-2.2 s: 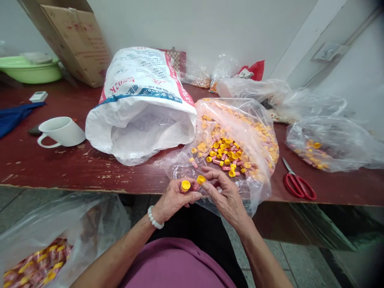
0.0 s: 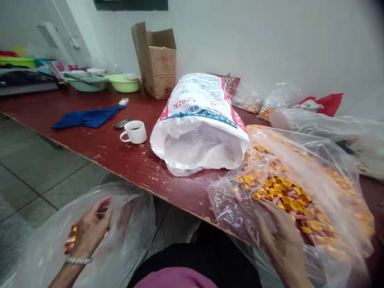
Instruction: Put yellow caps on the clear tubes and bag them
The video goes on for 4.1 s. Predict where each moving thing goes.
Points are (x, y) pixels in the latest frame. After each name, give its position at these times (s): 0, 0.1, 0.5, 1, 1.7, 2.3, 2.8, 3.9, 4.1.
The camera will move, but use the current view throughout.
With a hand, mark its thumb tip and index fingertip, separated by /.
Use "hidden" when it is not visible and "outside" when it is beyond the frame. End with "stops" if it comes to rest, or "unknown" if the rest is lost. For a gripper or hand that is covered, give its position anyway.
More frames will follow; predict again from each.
yellow cap with red-white insert: hidden hidden hidden hidden (227, 210) (228, 213) (204, 175) (196, 164) (216, 200)
clear plastic tube: hidden hidden hidden hidden (211, 198) (222, 227) hidden hidden hidden
yellow cap with red-white insert: hidden hidden hidden hidden hidden hidden hidden (265, 201) (237, 196)
right hand: (263, 214)/(264, 201) (285, 215)/(294, 204) (266, 220)/(259, 205) (267, 218)/(263, 208) (238, 214)/(237, 205) (222, 237)/(241, 206) (256, 218)/(266, 201) (269, 202)/(270, 197) (250, 199)/(249, 195)

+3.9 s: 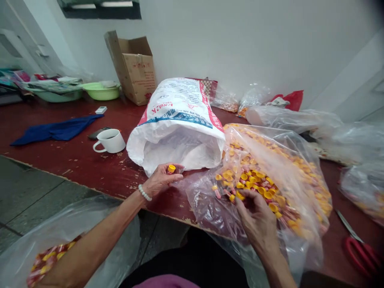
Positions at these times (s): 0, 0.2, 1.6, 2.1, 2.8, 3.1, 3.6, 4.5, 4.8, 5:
yellow cap with red-white insert: (171, 169) (190, 202) (152, 227) hidden hidden hidden hidden hidden hidden hidden
yellow cap with red-white insert: (238, 195) (208, 195) (162, 225) hidden hidden hidden hidden hidden hidden hidden
yellow cap with red-white insert: hidden hidden hidden hidden hidden hidden (247, 207) (211, 210) (210, 213) (202, 205)
left hand: (189, 175)/(189, 167) (210, 217)/(211, 204) (170, 226)/(176, 217) (63, 257)/(63, 255) (180, 142)/(180, 138) (187, 140)/(186, 139) (184, 169)/(183, 162) (220, 225)/(217, 220) (220, 226)/(220, 222) (217, 220)/(214, 212)
right hand: (240, 196)/(242, 191) (218, 196)/(220, 192) (174, 246)/(184, 207) (244, 209)/(248, 200) (245, 209)/(247, 202) (247, 208)/(250, 200) (250, 205)/(251, 200) (208, 230)/(217, 207) (212, 226)/(222, 204) (252, 199)/(259, 195)

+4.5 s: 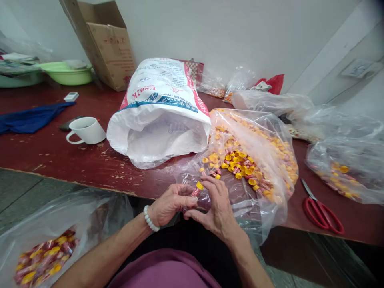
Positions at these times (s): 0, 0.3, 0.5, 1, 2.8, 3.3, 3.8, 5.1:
yellow cap with red-white insert: (197, 189) (197, 192) (190, 186) (200, 191) hidden hidden hidden hidden
yellow cap with red-white insert: hidden hidden hidden hidden hidden hidden (227, 188) (199, 183)
left hand: (205, 200)/(204, 197) (206, 201)/(206, 199) (203, 197)/(201, 191) (211, 199)/(211, 194) (62, 247)/(54, 251) (164, 131)/(164, 127) unknown
right hand: (196, 206)/(203, 185) (200, 203)/(208, 183) (236, 177)/(242, 173) (237, 181)/(235, 176) (234, 179)/(236, 176) (227, 183)/(228, 179) (227, 186)/(230, 181) (208, 186)/(210, 177)

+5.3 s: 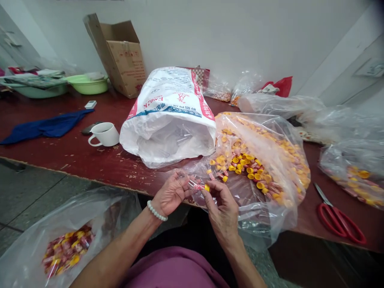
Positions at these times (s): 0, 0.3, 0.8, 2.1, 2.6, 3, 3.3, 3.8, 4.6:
yellow cap with red-white insert: (203, 187) (202, 190) (192, 192) (179, 181) (188, 197) (184, 196) (183, 195) (184, 198) (181, 206)
clear plastic tube: (191, 183) (194, 202) hidden hidden hidden hidden hidden hidden hidden
yellow cap with red-white insert: hidden hidden hidden (228, 177) (205, 193) (199, 193) (199, 193) (200, 196) (198, 206)
clear plastic tube: hidden hidden hidden hidden (197, 200) (195, 204) (195, 204) (195, 208) (193, 214)
left hand: (197, 178)/(192, 175) (208, 196)/(210, 200) (203, 181)/(201, 196) (195, 187)/(197, 178) (205, 206)/(206, 196) (204, 201)/(205, 201) (203, 200)/(205, 198) (204, 202)/(207, 202) (206, 216)/(208, 208)
right hand: (211, 191)/(213, 184) (215, 188)/(210, 184) (227, 186)/(224, 182) (231, 177)/(231, 173) (214, 194)/(213, 183) (193, 216)/(209, 194) (195, 219)/(205, 183) (195, 219)/(204, 186) (211, 206)/(206, 197)

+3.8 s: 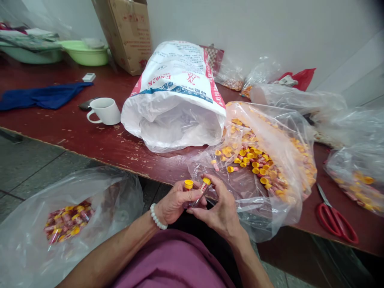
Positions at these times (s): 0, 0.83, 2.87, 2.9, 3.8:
yellow cap with red-white insert: (188, 185) (185, 193) hidden hidden hidden
yellow cap with red-white insert: (205, 184) (203, 194) hidden hidden hidden
yellow cap with red-white insert: hidden hidden (228, 171) (229, 170) (194, 170)
left hand: (210, 191)/(212, 191) (211, 205)/(212, 197) unknown
right hand: (198, 206)/(210, 175) (216, 196)/(212, 186) (233, 170)/(230, 168) (235, 170)/(233, 167) (208, 179)/(211, 164)

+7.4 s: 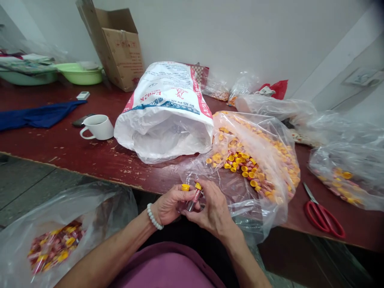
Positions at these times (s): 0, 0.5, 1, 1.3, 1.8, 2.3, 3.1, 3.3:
yellow cap with red-white insert: (185, 188) (176, 190) (65, 227) (47, 235) hidden hidden hidden hidden
yellow cap with red-white insert: (197, 189) (189, 190) (83, 217) (62, 230) hidden hidden hidden hidden
clear plastic tube: (193, 202) (185, 203) hidden hidden hidden hidden hidden hidden
yellow cap with red-white insert: hidden hidden hidden hidden hidden (221, 173) (201, 194) (193, 199)
clear plastic tube: hidden hidden hidden hidden hidden (159, 158) (187, 195) hidden
left hand: (204, 192)/(206, 196) (192, 191)/(195, 194) (99, 214)/(98, 207) (73, 227)/(70, 227) (160, 151)/(170, 149) (167, 160)/(167, 154) (191, 202)/(197, 195) (199, 194)/(199, 200)
right hand: (191, 207)/(200, 180) (181, 212)/(188, 183) (211, 186)/(217, 173) (221, 181)/(225, 173) (231, 165)/(232, 157) (229, 171)/(227, 168) (216, 190)/(210, 189) (201, 194)/(198, 191)

